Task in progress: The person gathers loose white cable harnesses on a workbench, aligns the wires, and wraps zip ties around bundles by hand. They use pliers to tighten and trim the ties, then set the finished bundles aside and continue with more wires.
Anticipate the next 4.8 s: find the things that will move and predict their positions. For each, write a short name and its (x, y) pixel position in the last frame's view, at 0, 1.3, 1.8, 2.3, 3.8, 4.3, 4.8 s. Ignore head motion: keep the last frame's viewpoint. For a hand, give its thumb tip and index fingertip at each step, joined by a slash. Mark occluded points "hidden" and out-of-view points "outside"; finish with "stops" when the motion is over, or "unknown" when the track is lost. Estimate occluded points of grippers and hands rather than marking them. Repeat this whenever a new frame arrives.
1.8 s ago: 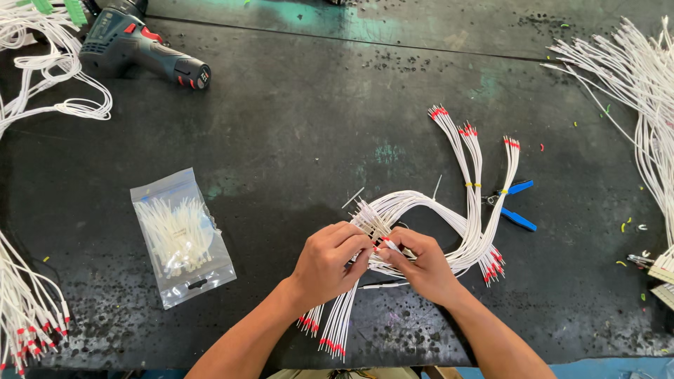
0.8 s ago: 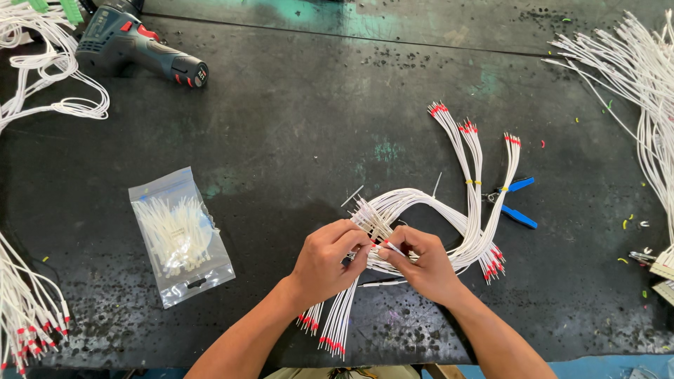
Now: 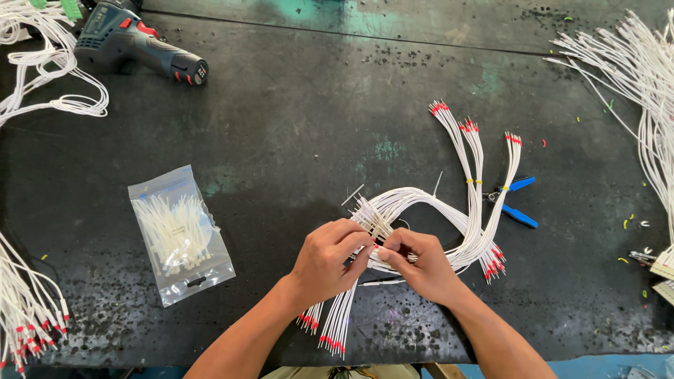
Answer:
bundle of red-tipped white wires: (471, 227) (471, 226) (473, 227) (472, 235) (434, 245) (422, 248) (400, 253)
bundle of red-tipped white wires: (476, 235) (476, 235) (478, 234) (478, 239) (419, 246) (411, 253) (384, 261)
bundle of red-tipped white wires: (483, 244) (483, 244) (486, 244) (484, 252) (424, 255) (418, 262) (389, 270)
small yellow wire tie: (470, 181) (470, 181) (470, 184) (472, 186) (469, 203) (442, 197) (421, 226)
left hand: (369, 249)/(367, 242) (369, 250)/(367, 245) (340, 217)/(339, 204) (321, 200)/(322, 193) (371, 280)/(368, 251) (390, 254)/(399, 234) (420, 246)/(409, 234)
right hand: (380, 252)/(387, 255) (393, 240)/(387, 239) (421, 288)/(418, 250) (426, 268)/(423, 250) (360, 273)/(360, 233) (434, 201)/(444, 200) (436, 204)/(438, 203)

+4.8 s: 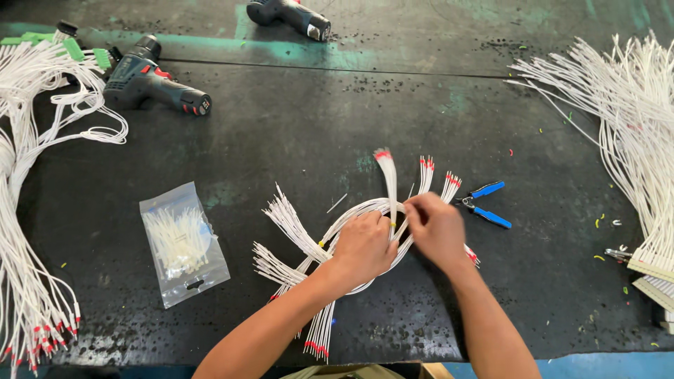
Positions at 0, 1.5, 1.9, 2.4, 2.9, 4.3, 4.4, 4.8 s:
blue-handled cutting pliers: (480, 203) (366, 212) (367, 212) (369, 214) (371, 217) (433, 195) (460, 195) (460, 195)
bundle of red-tipped white wires: (377, 251) (323, 233) (324, 235) (322, 238) (324, 239) (320, 239) (320, 240) (323, 244)
small yellow wire tie: (393, 223) (342, 205) (340, 206) (341, 207) (342, 209) (349, 207) (351, 210) (368, 169)
left hand: (395, 243)/(384, 233) (330, 217)/(341, 204) (331, 218)/(340, 206) (330, 220)/(338, 208) (332, 222)/(340, 211) (332, 224)/(340, 202) (335, 226)/(344, 206) (340, 236)/(350, 210)
right hand: (407, 205)/(409, 205) (362, 224)/(359, 185) (362, 225)/(357, 185) (360, 226)/(356, 186) (361, 226)/(354, 187) (409, 197)/(426, 170) (384, 207)/(390, 182) (359, 221)/(356, 212)

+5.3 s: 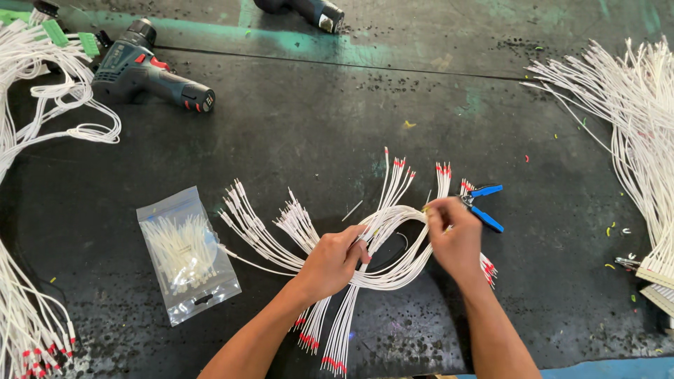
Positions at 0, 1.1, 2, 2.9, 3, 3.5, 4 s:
bundle of red-tipped white wires: (345, 258) (348, 261) (387, 283) (400, 298) (403, 301) (425, 295) (542, 282)
small yellow wire tie: (409, 124) (293, 117) stops
left hand: (359, 245)/(369, 227) (235, 189)/(270, 174) (392, 283)/(397, 278) (401, 300)/(409, 284) (420, 314)/(422, 287) (422, 310)/(428, 297) (386, 308)/(384, 304)
right hand: (430, 207)/(429, 204) (389, 258)/(387, 248) (467, 284)/(435, 244) (431, 249)/(437, 261) (426, 251)/(435, 260) (485, 234)/(484, 249) outside

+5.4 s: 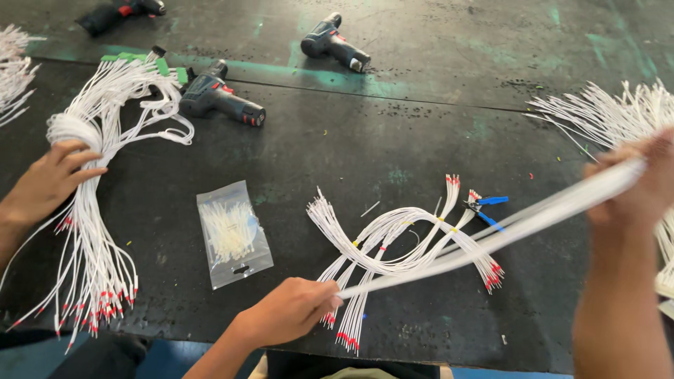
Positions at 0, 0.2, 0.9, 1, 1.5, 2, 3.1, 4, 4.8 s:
bundle of red-tipped white wires: (495, 242) (482, 201) (455, 202) (461, 191) (451, 160) (441, 182) (444, 177) stops
left hand: (336, 307)/(331, 302) (338, 261)/(335, 262) (399, 255)/(389, 258) (402, 255)/(391, 257) (391, 228)/(379, 230) (380, 245)/(377, 245) (372, 205)/(381, 207) (375, 227)/(375, 221) (382, 221)/(381, 208)
right hand: (670, 138)/(632, 163) (646, 74)/(587, 87) (448, 222)/(427, 213) (459, 179)/(440, 178) (454, 141)/(447, 156) (382, 227)/(382, 223) (392, 238)/(395, 234) (397, 236)/(397, 232) (401, 242)/(388, 227)

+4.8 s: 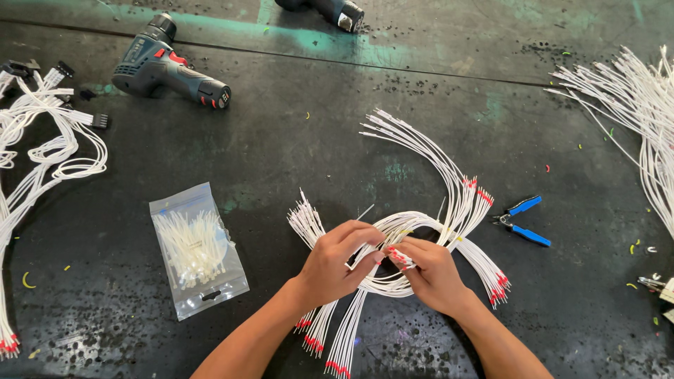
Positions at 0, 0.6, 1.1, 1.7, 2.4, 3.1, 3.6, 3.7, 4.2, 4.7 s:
left hand: (380, 254)/(379, 238) (375, 256)/(374, 252) (373, 257)/(375, 252) (372, 259)/(375, 254) (374, 263)/(372, 260) (376, 257)/(374, 251) (375, 257)/(371, 250) (374, 258)/(371, 251) (372, 265)/(370, 260) (374, 252)/(372, 246)
right hand: (401, 266)/(386, 250) (396, 266)/(392, 258) (392, 258)/(394, 256) (394, 257)/(393, 259) (393, 257)/(387, 254) (396, 261)/(396, 262) (394, 256)/(394, 261) (394, 257)/(394, 264) (395, 255)/(387, 252) (393, 259)/(400, 261)

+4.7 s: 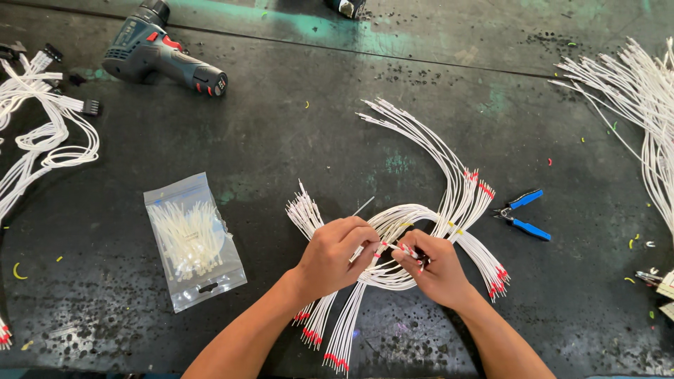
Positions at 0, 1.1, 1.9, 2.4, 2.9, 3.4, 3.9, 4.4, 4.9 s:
right hand: (393, 252)/(400, 254) (394, 252)/(392, 244) (397, 250)/(388, 243) (393, 254)/(398, 255) (392, 255)/(389, 251) (393, 254)/(385, 239) (400, 248)/(394, 239) (392, 250)/(393, 246) (394, 250)/(389, 244)

